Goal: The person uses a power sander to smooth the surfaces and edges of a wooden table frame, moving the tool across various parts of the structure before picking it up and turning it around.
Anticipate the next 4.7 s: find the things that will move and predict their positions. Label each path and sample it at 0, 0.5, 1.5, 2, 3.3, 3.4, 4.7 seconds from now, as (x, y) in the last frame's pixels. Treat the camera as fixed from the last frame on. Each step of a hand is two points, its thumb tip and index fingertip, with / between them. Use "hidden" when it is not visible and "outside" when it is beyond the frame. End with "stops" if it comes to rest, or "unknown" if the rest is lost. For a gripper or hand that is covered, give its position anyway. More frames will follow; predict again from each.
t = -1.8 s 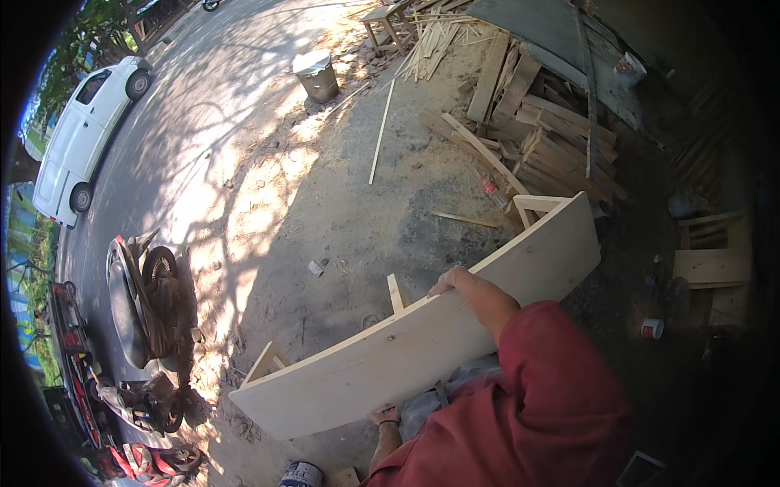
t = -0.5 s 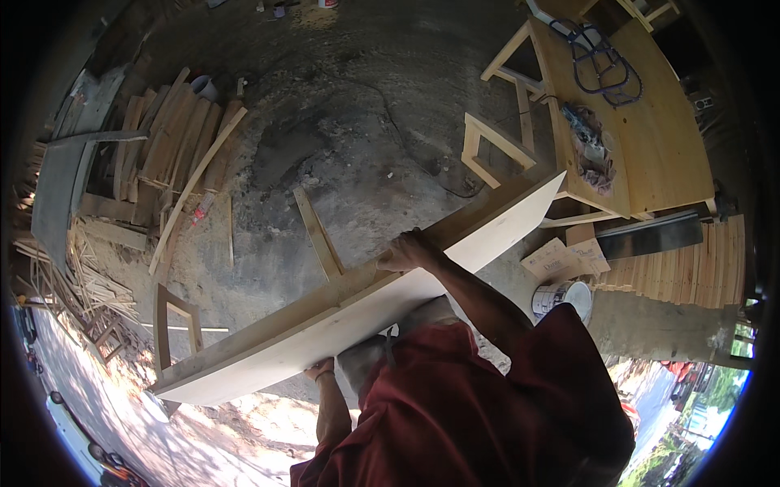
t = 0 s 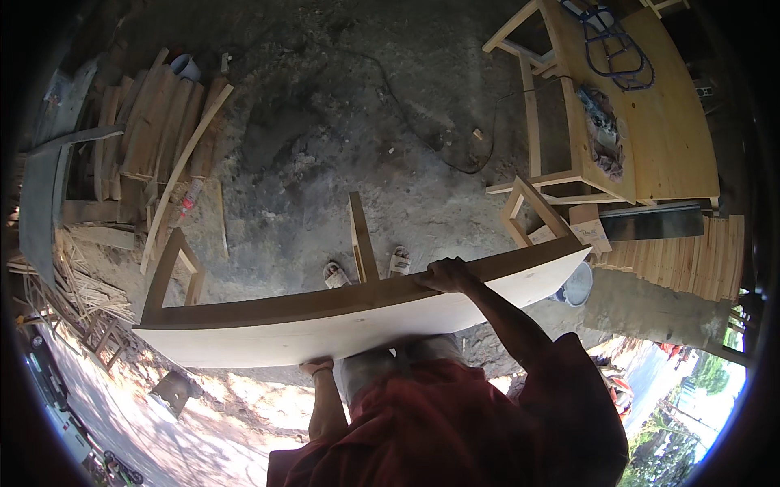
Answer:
long pale wooden table frame: (369, 304) (378, 294) (358, 288) (365, 291) (358, 283) stops
left hand: (298, 354)/(303, 340) (307, 323)/(315, 310) (305, 286)/(312, 278) (298, 294)/(308, 287) (344, 326)/(347, 329) (346, 323)/(348, 325) (386, 149)/(390, 160)
right hand: (418, 279)/(435, 279) (420, 262)/(438, 262) (376, 257)/(390, 262) (366, 269)/(379, 272) (465, 362)/(462, 365) (465, 358)/(462, 360) (555, 179)/(552, 185)

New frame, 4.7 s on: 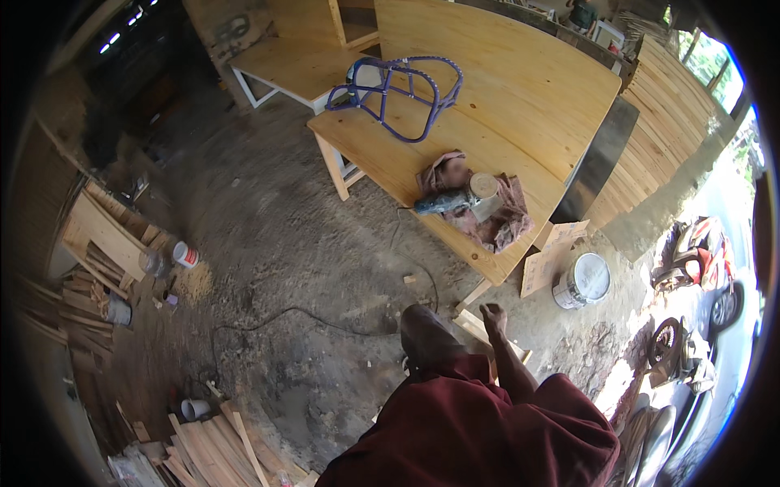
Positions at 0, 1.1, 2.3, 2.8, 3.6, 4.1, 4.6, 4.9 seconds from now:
blue corded power sander: (453, 200) (445, 223) (427, 393) (468, 374) (480, 341) (470, 333) stops
left hand: (358, 412)/(367, 413) (326, 232)/(329, 236) (380, 393)/(402, 380) (418, 364)/(419, 360) (421, 376)/(423, 373) stops
right hand: (480, 305)/(485, 305) (445, 222)/(441, 221) (436, 413)/(435, 392) (459, 370)/(473, 379) (470, 339)/(485, 343) (462, 331)/(478, 334) stops

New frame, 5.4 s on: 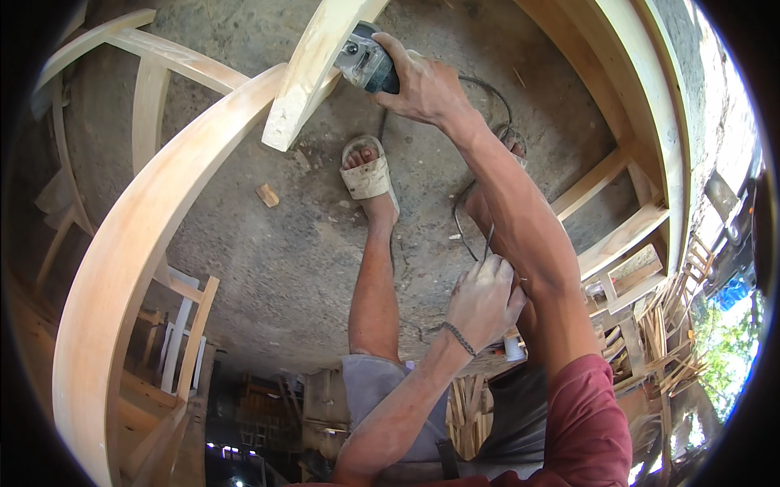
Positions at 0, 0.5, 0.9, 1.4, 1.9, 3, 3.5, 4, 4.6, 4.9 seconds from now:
blue corded power sander: (372, 66) outside outside outside outside (362, 92) (309, 148) (308, 141) (319, 125) (353, 76)
left hand: (516, 289)/(508, 265) (515, 274)/(505, 246) (505, 264)/(497, 237) (502, 259)/(494, 233) (510, 256)/(499, 231) (364, 231)/(377, 223) (365, 230)/(379, 223) (370, 229)/(383, 222) stops
right hand: (379, 94)/(381, 36) (414, 8)/outside outside outside outside (370, 152)/(376, 37) (343, 199)/(316, 101) (339, 192)/(314, 95) (346, 177)/(332, 72) (381, 136)/(377, 17)

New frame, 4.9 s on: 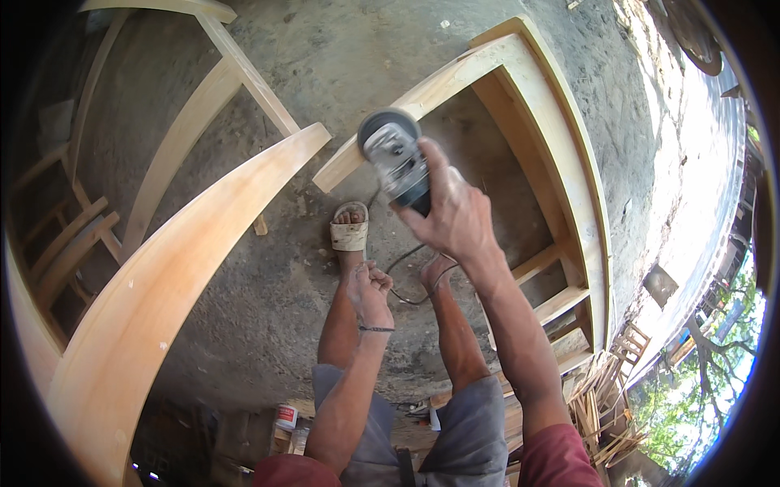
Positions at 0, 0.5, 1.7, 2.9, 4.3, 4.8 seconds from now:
blue corded power sander: (401, 168) (421, 143) (525, 78) (503, 65) (534, 103) (527, 95)
left hand: (360, 265)/(370, 263) (357, 258)/(367, 256) (391, 99)/(381, 105) (387, 100)/(381, 106) (547, 116)/(529, 135) (542, 107)/(525, 116)
right hand: (404, 206)/(426, 140) (420, 184)/(446, 120) (513, 110)/(549, 74) (489, 96)/(529, 61) (526, 126)/(558, 109) (519, 127)/(551, 106)

